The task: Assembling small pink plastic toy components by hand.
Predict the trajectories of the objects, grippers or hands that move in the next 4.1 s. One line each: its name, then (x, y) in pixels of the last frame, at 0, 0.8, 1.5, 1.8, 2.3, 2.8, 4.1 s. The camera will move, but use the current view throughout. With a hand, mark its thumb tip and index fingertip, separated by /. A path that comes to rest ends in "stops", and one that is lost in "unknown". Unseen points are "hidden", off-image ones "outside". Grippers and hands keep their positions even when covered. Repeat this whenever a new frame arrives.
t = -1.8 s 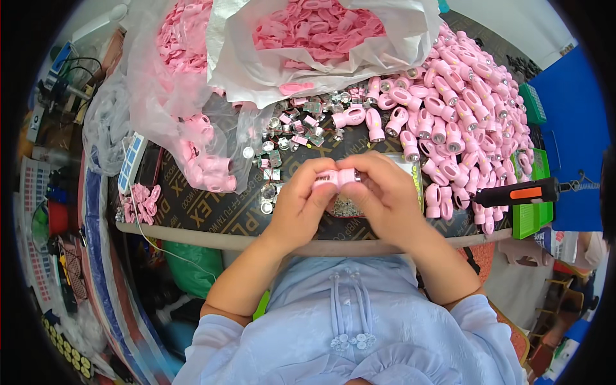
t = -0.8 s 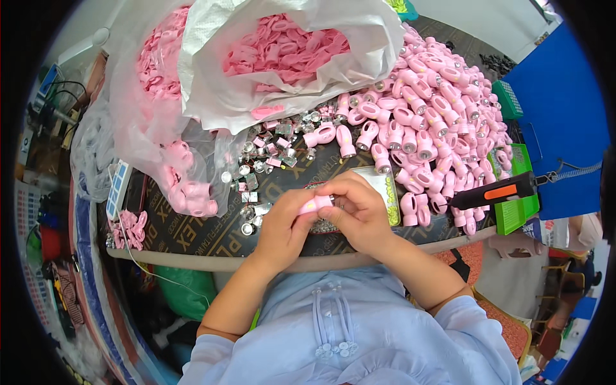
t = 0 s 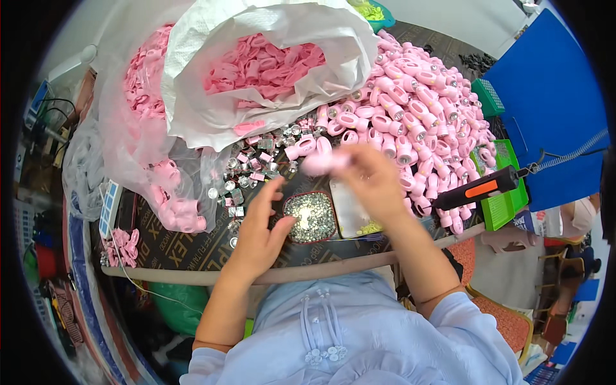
translucent plastic bag of pink shells: (140, 140) (140, 140) (131, 150) (129, 156) (130, 150) stops
pink lower shell half: hidden hidden hidden hidden hidden (257, 226) (282, 232)
wired LED and battery module: hidden hidden (273, 200) (275, 197) (276, 191) (274, 204) (287, 227)
left hand: (290, 218)/(281, 185) (243, 240)/(233, 217) (168, 177)/(171, 161) (156, 228)/(148, 228) (177, 172)/(181, 165) (261, 216)/(256, 208) (273, 233)/(279, 224)
right hand: (336, 172)/(340, 155) (321, 160)/(316, 148) (274, 205)/(268, 194) (276, 204)/(276, 193) (277, 193)/(274, 187) (281, 202)/(272, 203) (297, 233)/(291, 223)

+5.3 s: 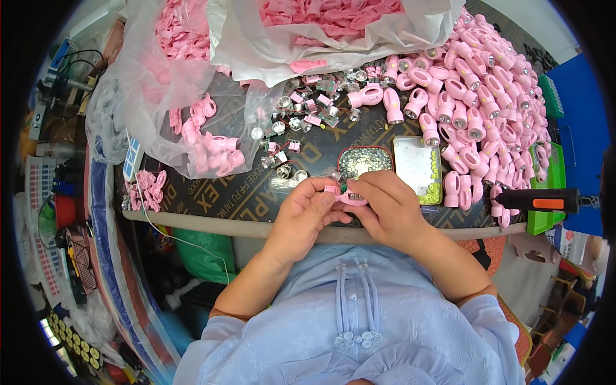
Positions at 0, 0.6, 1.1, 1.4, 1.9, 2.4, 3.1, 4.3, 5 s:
pink lower shell half: (346, 196) (343, 206) (332, 180) (345, 175) (340, 181) (338, 181) (332, 173) (354, 193) (342, 177)
wired LED and battery module: (349, 193) (349, 208) (342, 180) (358, 184) (357, 172) (346, 175) (339, 170) (354, 193) (344, 176)
left hand: (326, 192)/(337, 185) (335, 205)/(345, 177) (339, 191)/(340, 153) (340, 187)/(347, 175) (347, 189)/(345, 185) (347, 186)/(344, 169) (346, 179)/(343, 162) (360, 211)/(366, 174) (344, 191)/(344, 164)
right hand: (355, 208)/(354, 185) (354, 190)/(343, 175) (363, 181)/(364, 164) (361, 193)/(363, 184) (364, 176)/(363, 170) (359, 181)/(358, 174) (360, 170)/(353, 161) (419, 174)/(413, 171) (415, 168)/(412, 165)

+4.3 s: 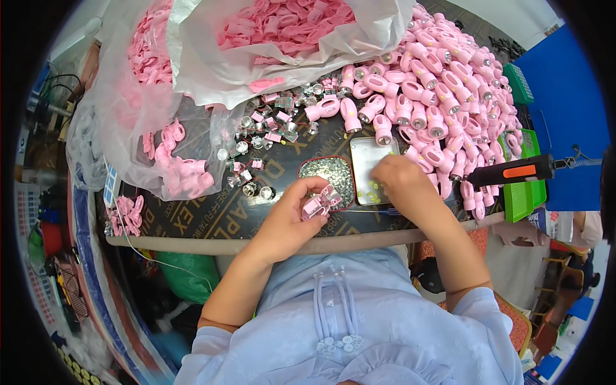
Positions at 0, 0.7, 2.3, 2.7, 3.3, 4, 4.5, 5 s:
pink lower shell half: (319, 203) (305, 189) (295, 183) (279, 177) (266, 162) (285, 182) (292, 185) (287, 196)
wired LED and battery module: (319, 203) (307, 188) (296, 181) (278, 175) (266, 161) (290, 181) (301, 178) (296, 189)
small yellow button: hidden hidden hidden hidden (274, 169) (286, 180) (297, 190) (295, 200)
pink upper shell half: hidden hidden hidden hidden hidden (313, 150) (305, 158) (298, 169)
left hand: (326, 220)/(328, 184) (307, 202)/(306, 176) (299, 199)/(295, 170) (283, 189)/(274, 161) (272, 178)/(260, 154) (294, 198)/(284, 175) (297, 199)/(291, 180) (285, 193)/(286, 181)
right hand: (383, 178)/(377, 176) (379, 172)/(375, 170) (320, 199)/(307, 188) (317, 209)/(286, 178) (298, 47)/(280, 35) (327, 165)/(323, 138) (317, 178)/(315, 149) (313, 187)/(309, 159)

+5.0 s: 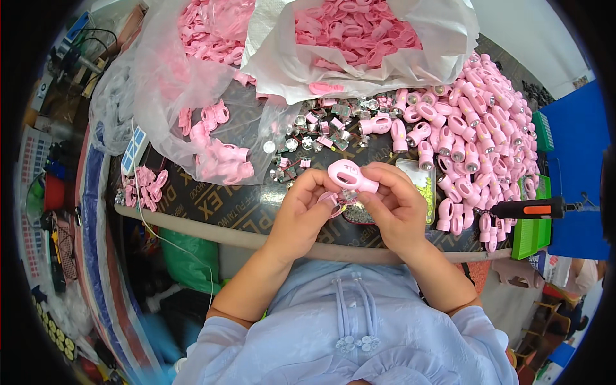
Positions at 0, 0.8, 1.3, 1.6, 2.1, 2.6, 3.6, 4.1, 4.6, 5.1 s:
pink lower shell half: (335, 201) (336, 207) (337, 201) (336, 194) (338, 198) (338, 197) (343, 196) (357, 196) (400, 188) (401, 186)
small yellow button: (343, 207) (342, 214) (349, 206) (346, 202) (346, 201) (346, 199) (352, 198) (365, 199) (408, 191) (409, 189)
pink upper shell half: (352, 178) (349, 185) (360, 173) (372, 162) (341, 189) (342, 187) (346, 187) (361, 187) (405, 181) (405, 179)
left hand: (333, 199)/(337, 187) (338, 206)/(344, 184) (343, 219)/(345, 183) (339, 211)/(336, 174) (339, 209)/(335, 170) (337, 203)/(336, 166) (327, 195)/(336, 165) (336, 187)/(349, 169) (367, 198)/(376, 188) (367, 187)/(371, 181)
right hand: (363, 197)/(365, 171) (358, 205)/(364, 181) (368, 195)/(372, 170) (379, 184)/(381, 157) (359, 203)/(353, 178) (357, 209)/(351, 179) (353, 207)/(353, 174) (365, 206)/(369, 176) (407, 199)/(412, 171) (407, 198)/(413, 171)

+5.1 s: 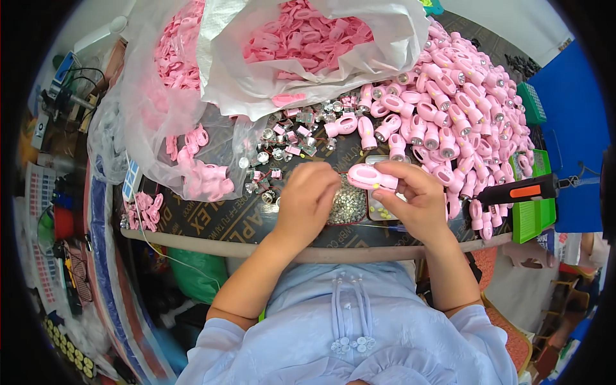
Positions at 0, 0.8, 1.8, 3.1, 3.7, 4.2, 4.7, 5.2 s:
pink lower shell half: (368, 184) (356, 186) (343, 184) hidden hidden hidden hidden hidden
pink upper shell half: (372, 176) (360, 178) (343, 178) hidden hidden hidden hidden hidden
wired LED and battery module: hidden hidden hidden (280, 158) (342, 168) (344, 163) (328, 178) (334, 183)
pink lower shell half: hidden hidden hidden hidden hidden (210, 129) (314, 184) (318, 186)
left hand: (336, 188)/(338, 182) (325, 190)/(323, 178) (340, 186)/(336, 178) (283, 167)/(278, 158) (202, 130)/(199, 126) (209, 134)/(209, 119) (323, 185)/(328, 171) (313, 185)/(320, 170)
right hand: (376, 195)/(378, 166) (365, 193)/(367, 168) (353, 185)/(346, 175) (340, 163)/(338, 141) (341, 177)/(338, 158) (350, 168)/(343, 153) (328, 188)/(326, 169) (332, 193)/(330, 176)

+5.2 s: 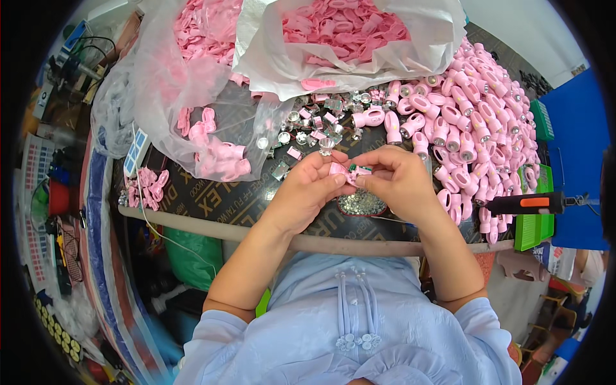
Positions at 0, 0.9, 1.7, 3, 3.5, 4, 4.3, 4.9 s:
wired LED and battery module: (360, 172) (359, 176) (334, 186) (327, 177) (330, 174) (325, 172) (325, 172) (343, 171)
pink lower shell half: (345, 174) (352, 178) (333, 184) (326, 175) (327, 176) (321, 173) (318, 173) (339, 175)
left hand: (341, 173)/(346, 157) (339, 176)/(346, 161) (329, 178)/(342, 167) (340, 182)/(335, 175) (341, 185)/(339, 165) (337, 178)/(335, 165) (328, 175)/(328, 164) (337, 162)/(350, 154)
right hand: (358, 182)/(357, 166) (359, 190)/(359, 168) (364, 188)/(361, 180) (351, 176)/(355, 170) (348, 175)/(352, 169) (381, 166)/(374, 161) (414, 190)/(413, 187) (396, 190)/(398, 183)

